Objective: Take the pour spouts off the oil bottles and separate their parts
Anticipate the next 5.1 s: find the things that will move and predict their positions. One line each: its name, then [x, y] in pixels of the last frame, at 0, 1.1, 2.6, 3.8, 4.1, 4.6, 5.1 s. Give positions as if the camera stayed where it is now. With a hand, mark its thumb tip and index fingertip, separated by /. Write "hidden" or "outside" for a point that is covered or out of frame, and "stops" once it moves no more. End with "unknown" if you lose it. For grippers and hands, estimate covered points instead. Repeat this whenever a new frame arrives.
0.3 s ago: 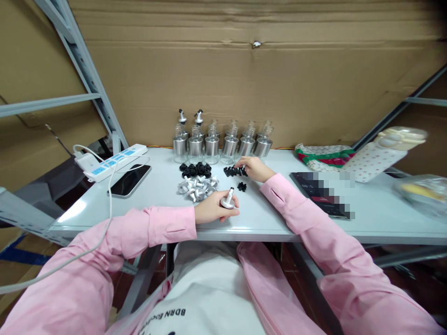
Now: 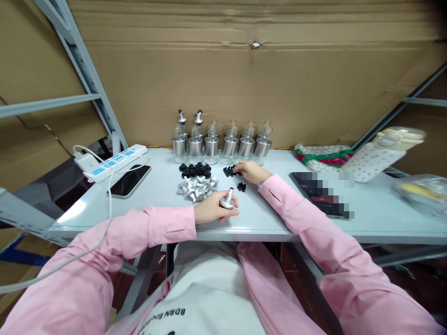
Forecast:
small black spout tip: [232, 189] [231, 189] [232, 190] [229, 186] [228, 185] [237, 172] [240, 181]
right hand: [243, 171]/[231, 174] [246, 169]/[234, 163] [251, 169]/[237, 160] [229, 186]/[232, 190] [223, 182]/[234, 191] [238, 172]/[235, 174] [239, 182]/[240, 182]

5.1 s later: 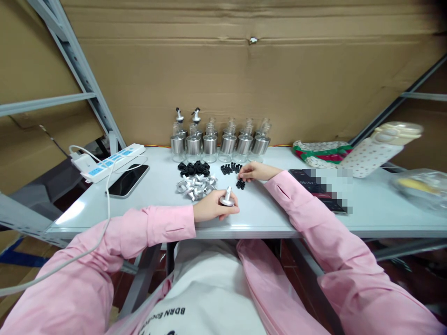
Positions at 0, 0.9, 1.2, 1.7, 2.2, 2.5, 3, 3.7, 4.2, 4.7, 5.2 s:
silver pour spout cap: [227, 199] [227, 199] [226, 198] [233, 187] [217, 170] [220, 168] [217, 164] [217, 172] [215, 167] [218, 163] [233, 147]
black ribbed stopper: hidden hidden hidden [226, 187] [220, 178] [216, 173] [211, 165] [212, 172] [209, 166] [210, 163] [188, 154]
left hand: [243, 212]/[235, 207] [243, 212]/[235, 206] [239, 212]/[235, 199] [230, 197]/[228, 195] [214, 164]/[212, 175] [215, 164]/[211, 173] [210, 163]/[207, 172] [215, 174]/[208, 174] [209, 156]/[203, 173] [213, 163]/[209, 169] [185, 156]/[191, 151]
right hand: [238, 180]/[239, 180] [238, 177]/[238, 177] [233, 187]/[228, 189] [241, 190]/[240, 188] [221, 173]/[219, 170] [221, 173]/[226, 173] [220, 156]/[234, 172] [218, 163]/[226, 177] [216, 176]/[219, 170] [223, 163]/[228, 173] [244, 141]/[243, 158]

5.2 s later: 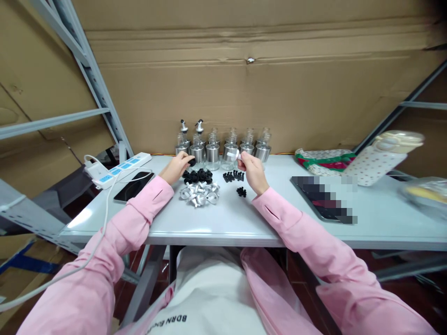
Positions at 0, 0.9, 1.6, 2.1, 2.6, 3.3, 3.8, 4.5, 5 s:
silver pour spout cap: [234, 155] [213, 176] [205, 188] hidden hidden hidden hidden hidden hidden
glass oil bottle with steel sleeve: [199, 143] [199, 143] [199, 143] [199, 143] [199, 143] [199, 143] [199, 143] [207, 98] [241, 192]
silver pour spout with black stopper: [199, 128] [199, 128] [199, 128] [199, 128] [199, 128] [199, 128] [197, 127] [235, 66] [260, 157]
black spout lever: [200, 121] [200, 121] [200, 121] [200, 121] [200, 121] [200, 121] [197, 120] [248, 50] [274, 143]
left hand: [189, 164]/[195, 159] [192, 171]/[196, 169] [194, 169]/[196, 167] [202, 172]/[204, 163] [200, 170]/[203, 161] [244, 262]/[262, 236] [239, 258]/[261, 233] [245, 244]/[255, 212] [235, 230]/[246, 206]
right hand: [244, 150]/[243, 166] [216, 177]/[215, 176] [209, 191]/[205, 180] [202, 206]/[196, 183] [203, 202]/[199, 176] [207, 123]/[205, 117] [201, 127]/[196, 125] [241, 58]/[239, 54] [274, 150]/[271, 147]

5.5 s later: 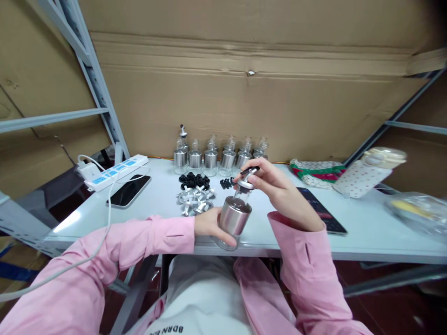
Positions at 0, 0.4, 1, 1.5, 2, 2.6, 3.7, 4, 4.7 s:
glass oil bottle with steel sleeve: [235, 216] [231, 218] [230, 221] [232, 220] [234, 218] [237, 200] [196, 154] [195, 155] [198, 150]
silver pour spout with black stopper: [246, 182] [239, 189] [243, 191] [254, 186] [283, 215] [267, 178] [200, 135] [194, 141] [218, 173]
black spout lever: [250, 171] [242, 179] [245, 179] [264, 177] [283, 209] [258, 174] [197, 132] [201, 141] [213, 171]
left hand: [237, 246]/[240, 222] [236, 248]/[244, 224] [237, 252]/[244, 227] [237, 251]/[245, 228] [235, 251]/[241, 227] [236, 240]/[240, 205] [237, 227]/[238, 210] stops
right hand: [248, 174]/[243, 170] [233, 193]/[228, 184] [237, 194]/[235, 185] [263, 187]/[248, 183] [262, 199]/[274, 204] [251, 180]/[250, 171] [198, 138]/[198, 133] [194, 146]/[195, 140] [209, 173]/[206, 165]

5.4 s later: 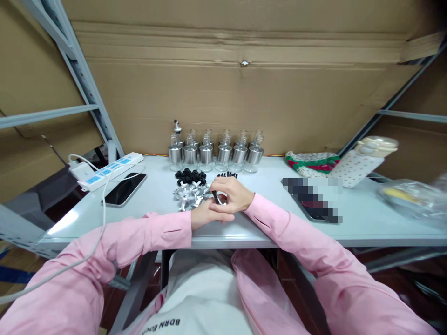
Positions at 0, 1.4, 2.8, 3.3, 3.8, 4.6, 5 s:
black spout lever: [216, 197] [232, 166] hidden hidden hidden hidden hidden
small black spout tip: hidden [218, 194] [221, 193] [220, 194] [221, 193] [233, 180] [237, 186]
left hand: [236, 217]/[224, 219] [240, 220]/[228, 213] [229, 220]/[229, 209] [232, 221]/[229, 216] stops
right hand: [210, 206]/[216, 199] [233, 164]/[235, 166] [223, 180]/[223, 183] [221, 196]/[219, 197] [219, 191]/[233, 194] [236, 180]/[233, 183] [239, 186]/[237, 188]

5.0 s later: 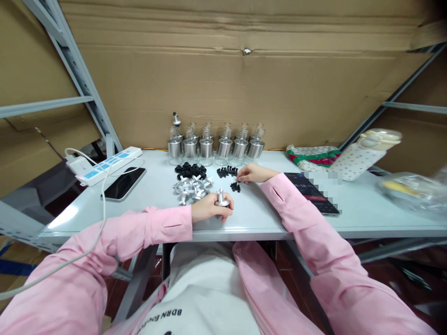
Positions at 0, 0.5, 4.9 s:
silver pour spout with black stopper: [222, 200] [222, 200] [283, 207]
right hand: [239, 180]/[237, 182] [235, 175]/[232, 175] [310, 206]/[280, 201]

